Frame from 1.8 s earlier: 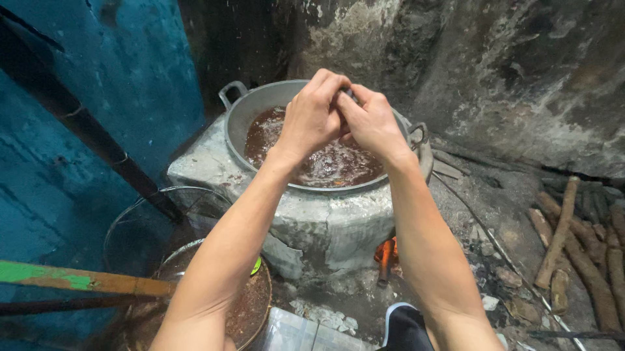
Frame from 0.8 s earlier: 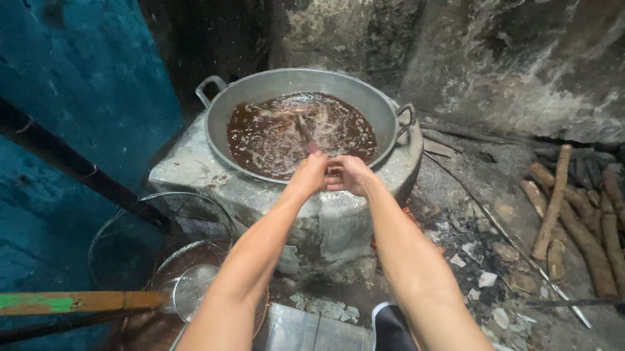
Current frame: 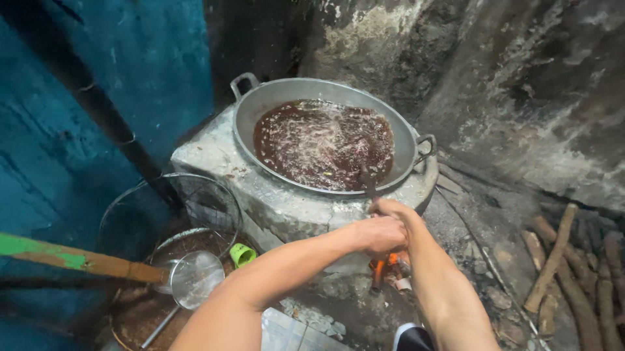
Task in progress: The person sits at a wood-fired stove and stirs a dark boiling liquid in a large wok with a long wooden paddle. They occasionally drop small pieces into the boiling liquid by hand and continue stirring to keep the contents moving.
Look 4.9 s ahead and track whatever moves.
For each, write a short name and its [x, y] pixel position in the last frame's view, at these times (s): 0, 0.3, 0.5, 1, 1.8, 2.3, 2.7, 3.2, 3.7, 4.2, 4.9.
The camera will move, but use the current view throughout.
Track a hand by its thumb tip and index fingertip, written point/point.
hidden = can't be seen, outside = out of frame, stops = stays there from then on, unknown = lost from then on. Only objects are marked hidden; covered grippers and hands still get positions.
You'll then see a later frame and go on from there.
long metal spatula with maroon handle: [371, 191] [356, 189] [346, 191] [336, 200] [320, 194] [317, 190] hidden hidden hidden [327, 151] [381, 145]
left hand: [388, 256]/[390, 251] [386, 269]/[382, 257] [394, 266]/[385, 260] [396, 269]/[387, 265] [396, 276]/[392, 271] [401, 264]/[396, 260] [416, 98]/[404, 115] [386, 76]/[385, 81] [356, 117]/[343, 120] [326, 172]/[321, 162] [297, 175]/[298, 168]
right hand: [363, 210]/[369, 214] [359, 215]/[363, 219] [352, 218]/[358, 220] [347, 224]/[356, 226] [341, 224]/[346, 226] [345, 206]/[345, 210] [347, 141]/[342, 124] [337, 119]/[345, 98] [320, 139]/[322, 124] [317, 189]/[312, 170] [367, 140]/[373, 143]

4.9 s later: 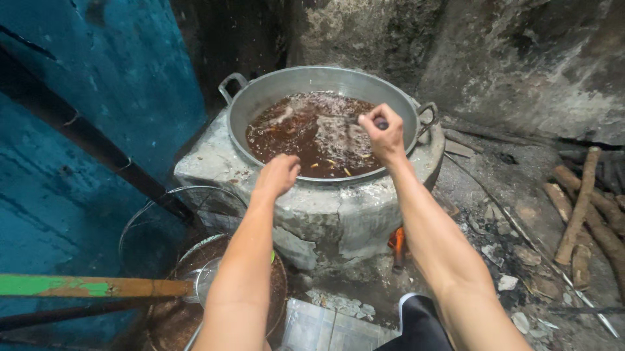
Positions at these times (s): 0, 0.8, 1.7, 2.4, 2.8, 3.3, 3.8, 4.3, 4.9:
long metal spatula with maroon handle: [377, 123] [381, 125] [337, 127] [341, 132] [341, 132] [345, 132] [356, 126] [372, 123] [383, 127]
left hand: [298, 168]/[298, 161] [282, 148]/[281, 134] [269, 158]/[270, 148] [272, 164]/[273, 155] stops
right hand: [362, 119]/[369, 122] [457, 48]/[441, 61] [340, 114]/[348, 115] [351, 151]/[355, 146] [353, 146]/[356, 143] [362, 129]/[365, 131] [378, 89]/[380, 105] [403, 55]/[403, 79] [448, 25]/[444, 59]

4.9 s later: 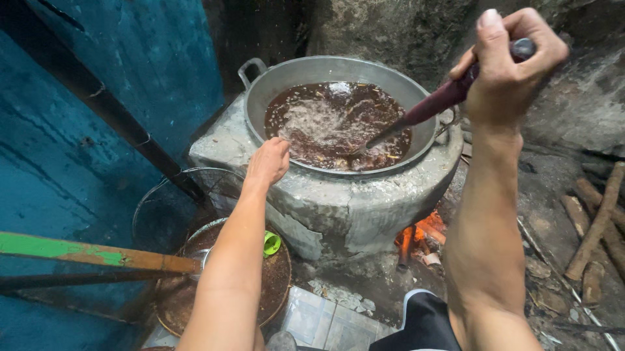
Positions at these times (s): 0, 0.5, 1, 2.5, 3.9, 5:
long metal spatula with maroon handle: [410, 119] [427, 132] [422, 128] [360, 125] [405, 105] [356, 111]
right hand: [493, 13]/[484, 51] [590, 26]/[556, 53] [575, 5]/[549, 49] [364, 133]/[368, 129] [428, 47]/[420, 75] [378, 77]/[366, 91]

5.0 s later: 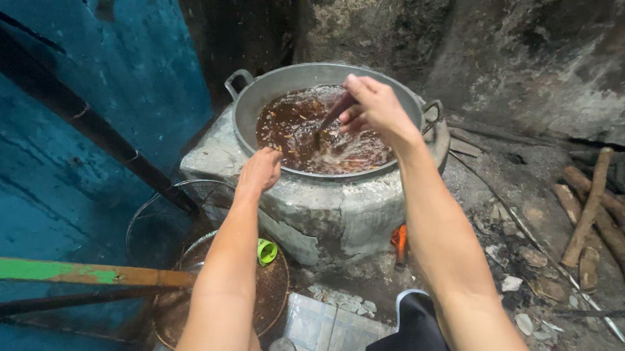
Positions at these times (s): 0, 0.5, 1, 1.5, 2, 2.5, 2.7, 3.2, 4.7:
long metal spatula with maroon handle: [334, 113] [341, 119] [349, 117] [342, 104] [344, 101] [365, 111] [368, 114] [363, 105] [352, 119]
right hand: [352, 79]/[343, 93] [357, 126]/[354, 121] [371, 119]/[366, 114] [379, 82]/[371, 84] [376, 62]/[373, 63] [405, 42]/[402, 41] [416, 35]/[416, 36] [399, 43]/[391, 47] [372, 132]/[370, 123]

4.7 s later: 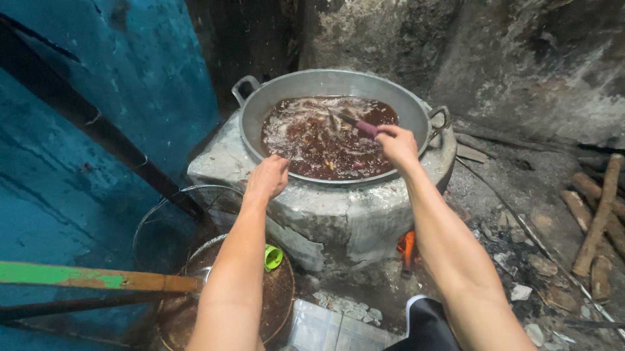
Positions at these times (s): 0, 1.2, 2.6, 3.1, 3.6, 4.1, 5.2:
long metal spatula with maroon handle: [358, 125] [393, 107] [369, 113] [361, 133] [363, 169] [377, 188] [362, 208]
left hand: [285, 168]/[287, 165] [285, 168]/[288, 163] [285, 169]/[289, 163] [287, 171]/[290, 167] [279, 172]/[280, 173] [280, 164]/[278, 163] [255, 167]/[258, 164]
right hand: [378, 137]/[377, 129] [427, 65]/[427, 59] [393, 77]/[400, 76] [379, 140]/[388, 133] [377, 207]/[379, 212] [415, 230]/[424, 227] [449, 262]/[439, 264]

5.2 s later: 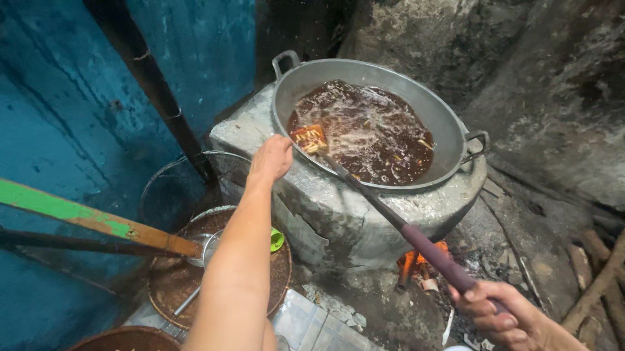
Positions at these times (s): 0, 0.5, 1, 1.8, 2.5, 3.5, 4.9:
long metal spatula with maroon handle: [391, 216] [393, 231] [395, 247] [406, 243] [433, 253] [445, 199] [408, 142]
left hand: [289, 147]/[292, 144] [290, 150]/[292, 146] [289, 154]/[291, 149] [306, 151]/[308, 147] [304, 147]/[303, 148] [343, 153]/[344, 150] [357, 167]/[367, 158]
right hand: [473, 295]/[461, 294] outside/[480, 350] outside outside outside [468, 219]/[473, 209] [405, 164]/[408, 151]

